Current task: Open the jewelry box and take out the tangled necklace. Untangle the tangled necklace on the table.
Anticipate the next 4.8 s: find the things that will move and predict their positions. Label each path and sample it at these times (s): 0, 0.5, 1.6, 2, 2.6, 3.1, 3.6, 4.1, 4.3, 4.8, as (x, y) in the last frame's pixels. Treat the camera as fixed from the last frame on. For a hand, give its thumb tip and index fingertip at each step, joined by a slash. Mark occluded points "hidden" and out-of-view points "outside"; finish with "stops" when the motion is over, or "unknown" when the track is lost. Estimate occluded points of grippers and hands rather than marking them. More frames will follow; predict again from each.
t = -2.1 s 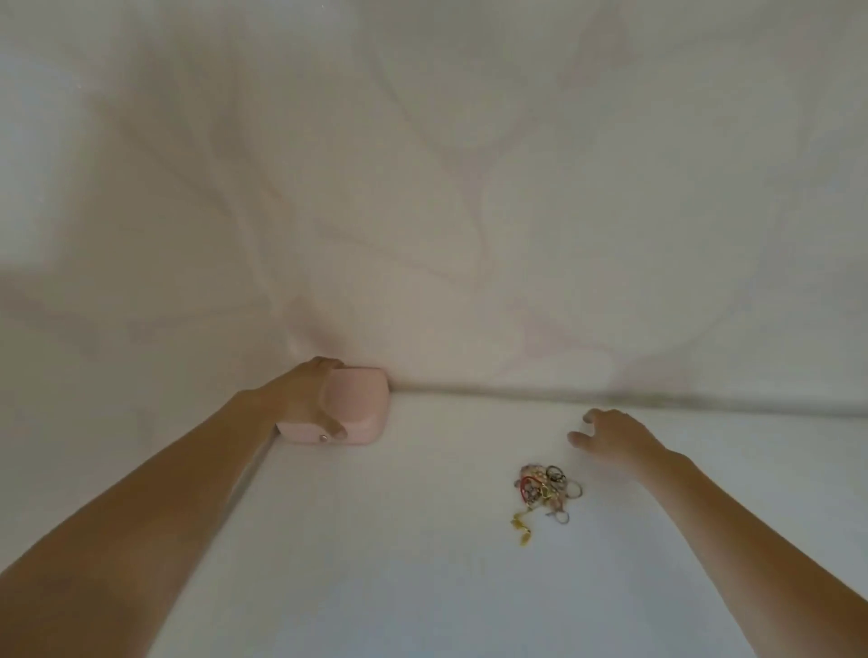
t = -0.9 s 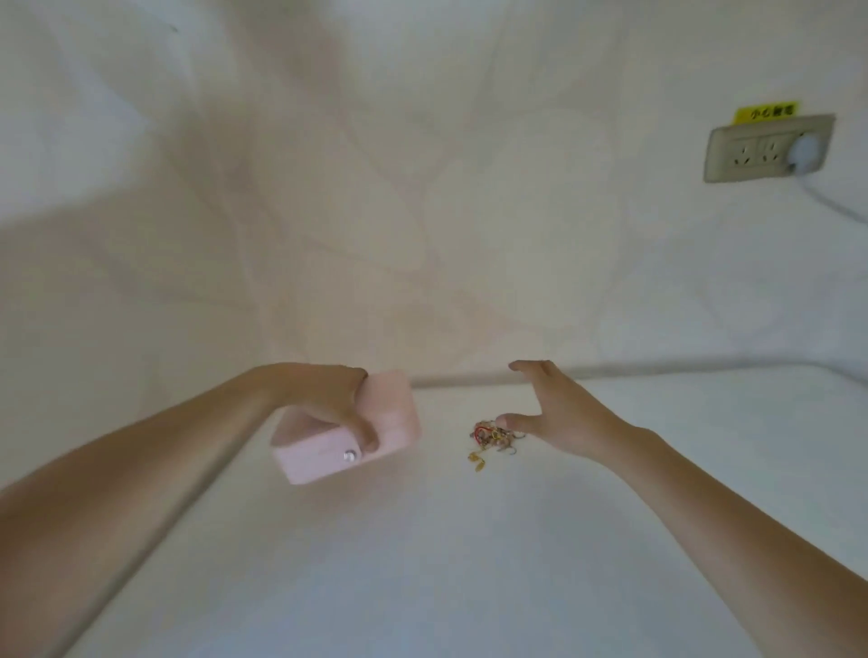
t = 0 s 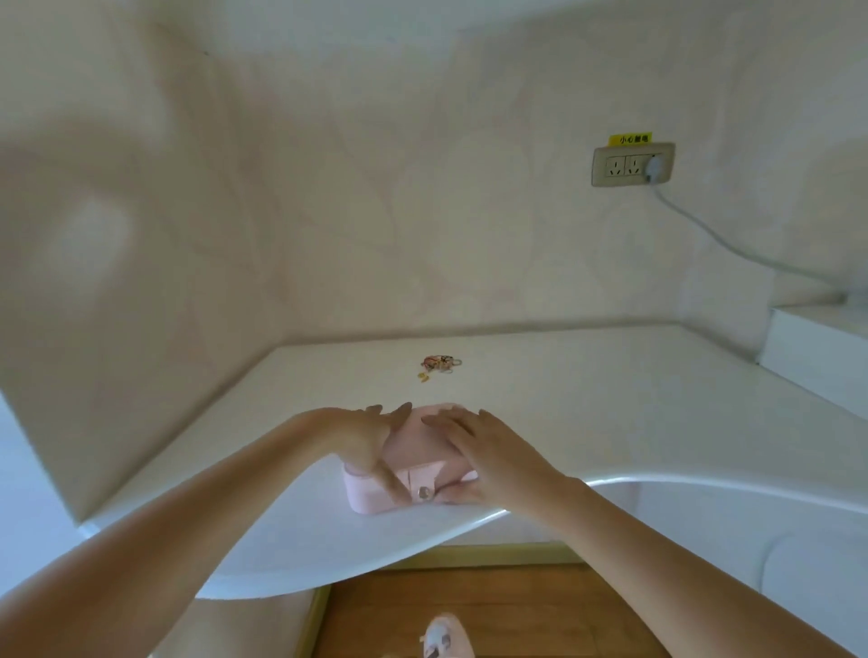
pink jewelry box: (411, 461) (404, 457) (401, 440) (399, 445) (397, 444) (365, 430) (298, 417) stops
tangled metal chain necklaces: hidden hidden hidden hidden (374, 396) (444, 341) (471, 354) (465, 369) (466, 370) (448, 395)
left hand: (412, 504)/(409, 400) (387, 507)/(401, 402) (356, 395)/(366, 395) (348, 388)/(364, 391) (346, 391)/(360, 392) (316, 383)/(325, 393) (274, 379)/(271, 390) (311, 345)/(304, 340) (408, 349)/(410, 339) (439, 372)/(443, 377)
right hand: (430, 489)/(425, 414) (411, 467)/(393, 442) (391, 396)/(401, 388) (368, 394)/(390, 371) (376, 383)/(378, 386) (432, 319)/(433, 319) (446, 332)/(446, 336) (450, 356)/(444, 350) (450, 352)/(439, 345) (447, 370)/(436, 353)

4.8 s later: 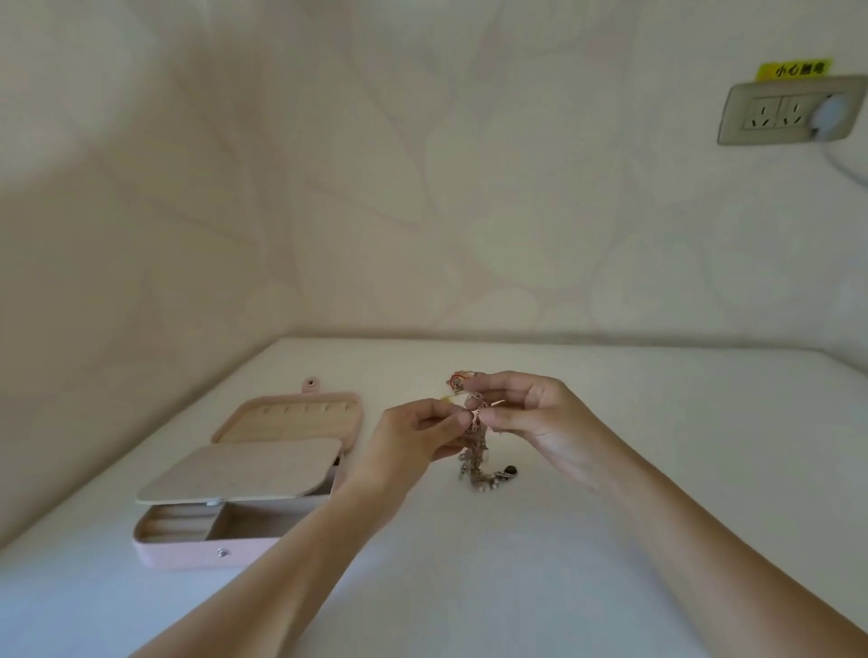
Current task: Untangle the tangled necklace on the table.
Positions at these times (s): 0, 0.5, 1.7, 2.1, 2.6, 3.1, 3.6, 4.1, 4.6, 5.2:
tangled metal chain necklaces: (476, 454) (478, 458) (449, 493) (427, 475) (458, 447) (492, 405) (543, 424) (546, 427) (534, 452) (506, 445)
left hand: (465, 418)/(471, 424) (441, 399)/(446, 410) (463, 410)/(482, 354) (443, 372)/(462, 338) (461, 400)/(458, 345) (444, 390)/(461, 382) (409, 374)/(462, 364) (414, 377)/(435, 386) (407, 447)/(429, 422) (505, 441)/(506, 420)
right hand: (478, 416)/(464, 387) (497, 426)/(470, 426) (448, 417)/(435, 437) (436, 466)/(438, 450) (467, 436)/(447, 422) (523, 381)/(508, 384) (573, 381)/(562, 378) (580, 379)/(585, 406) (515, 423)/(553, 433) (507, 445)/(491, 427)

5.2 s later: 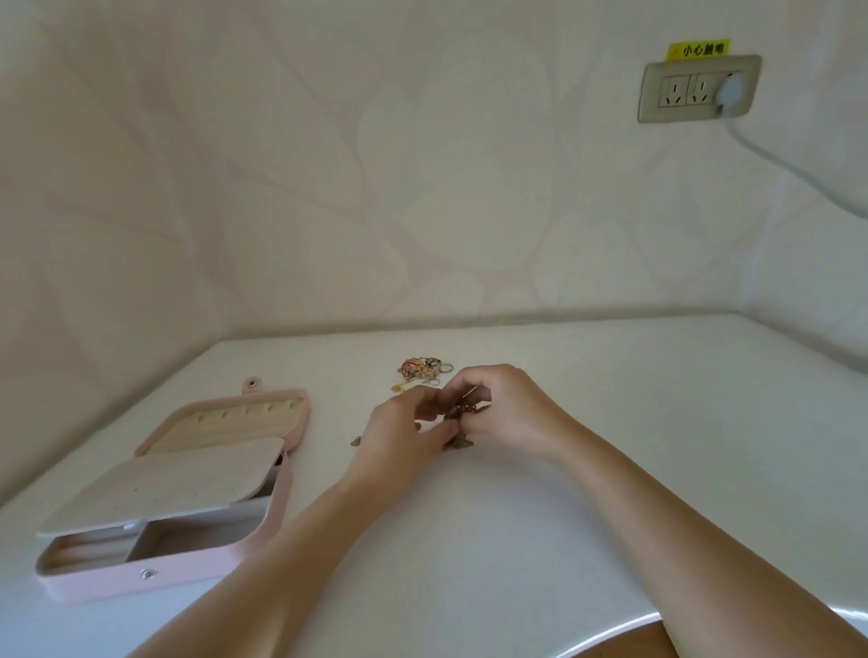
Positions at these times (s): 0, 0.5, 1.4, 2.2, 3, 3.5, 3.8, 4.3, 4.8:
tangled metal chain necklaces: (457, 423) (453, 405) (409, 416) (391, 400) (407, 412) (405, 390) (422, 405) (406, 409) (409, 412)
left hand: (456, 419)/(456, 399) (421, 382)/(441, 396) (382, 363)/(406, 378) (366, 352)/(384, 378) (394, 355)/(427, 396) (376, 350)/(399, 383) (423, 375)/(418, 401) (406, 368)/(399, 390) (415, 384)/(412, 381)
right hand: (458, 423)/(440, 406) (458, 395)/(439, 387) (410, 398)/(399, 385) (432, 367)/(432, 371) (421, 371)/(404, 373) (420, 355)/(417, 344) (428, 351)/(425, 343) (405, 355)/(411, 366) (407, 371)/(399, 359)

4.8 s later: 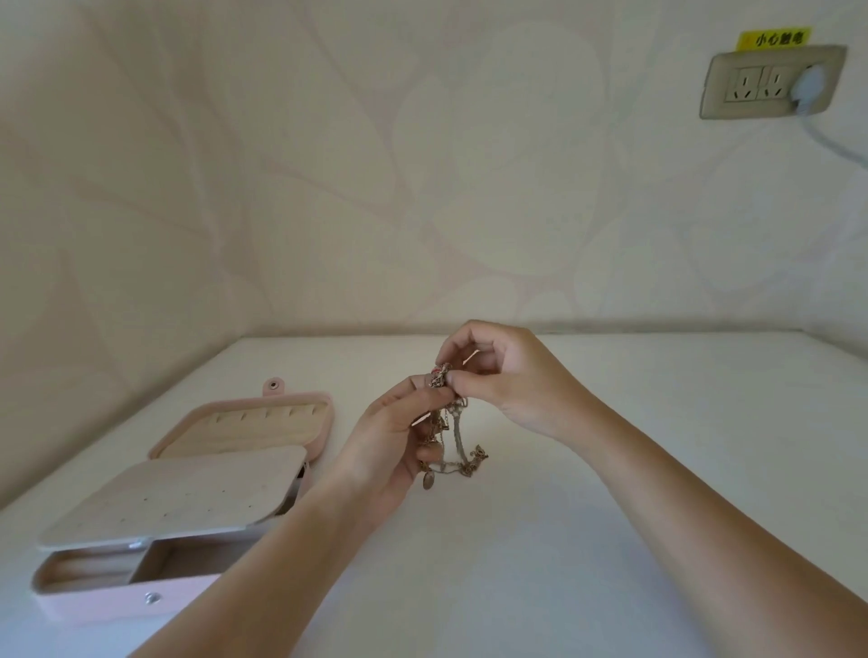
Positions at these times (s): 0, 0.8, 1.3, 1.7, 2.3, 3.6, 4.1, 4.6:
tangled metal chain necklaces: (448, 427) (447, 413) (466, 413) (465, 433) (458, 433) (412, 458) (448, 421) (466, 415)
left hand: (455, 397)/(451, 393) (438, 364)/(458, 374) (447, 365)/(442, 409) (410, 348)/(430, 366) (459, 420)/(433, 426) (427, 354)/(440, 316) (429, 402)/(436, 324) (441, 398)/(446, 342)
right hand: (445, 381)/(438, 368) (443, 362)/(447, 374) (476, 322)/(467, 338) (461, 379)/(467, 382) (464, 336)/(462, 378) (413, 447)/(404, 446) (460, 364)/(446, 385) (484, 364)/(474, 367)

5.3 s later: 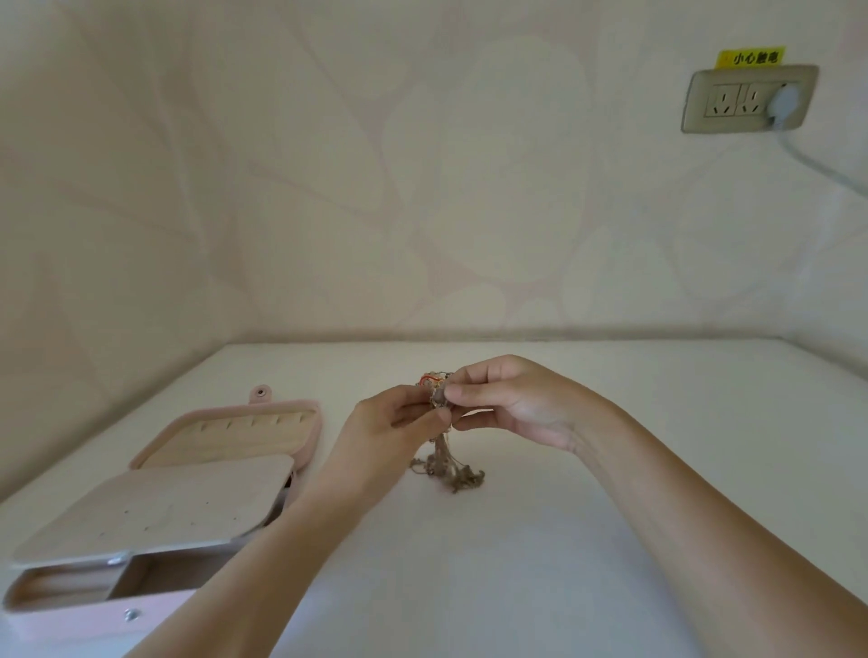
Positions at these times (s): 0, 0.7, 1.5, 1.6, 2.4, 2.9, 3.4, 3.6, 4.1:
tangled metal chain necklaces: (445, 452) (447, 450) (438, 450) (439, 442) (437, 422) (504, 404) (544, 425) (556, 425) (554, 446)
left hand: (446, 407)/(452, 391) (447, 410)/(449, 419) (422, 396)/(428, 409) (424, 391)/(427, 404) (405, 386)/(387, 390) (351, 355)/(349, 372) (334, 333)/(315, 365) (368, 368)/(351, 392) (430, 440)/(432, 421)
right hand: (440, 394)/(434, 402) (440, 399)/(440, 404) (431, 410)/(425, 393) (446, 392)/(432, 389) (470, 357)/(465, 351) (546, 326)/(545, 363) (645, 365)/(643, 375) (669, 381)/(675, 385) (602, 388)/(566, 379)

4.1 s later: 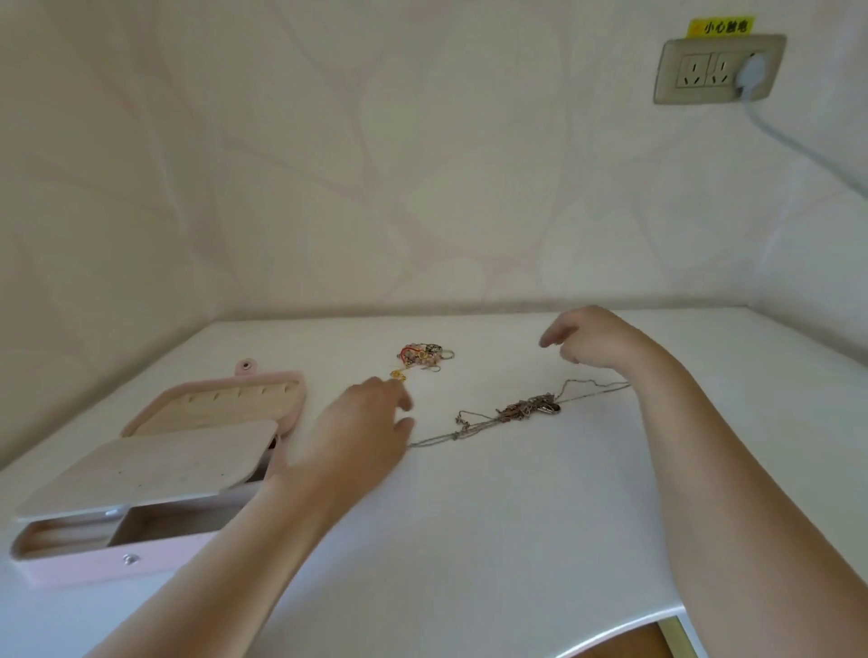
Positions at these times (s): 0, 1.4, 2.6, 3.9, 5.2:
tangled metal chain necklaces: (526, 408) (427, 411) (407, 412) (438, 431) (460, 422)
left hand: (407, 402)/(409, 386) (422, 359)/(427, 367) (399, 342)/(399, 365) (441, 382)/(446, 370) (412, 396)/(423, 399)
right hand: (571, 353)/(538, 346) (433, 372)/(428, 369) (427, 346)/(431, 342) (442, 326)/(416, 297) (583, 373)/(586, 368)

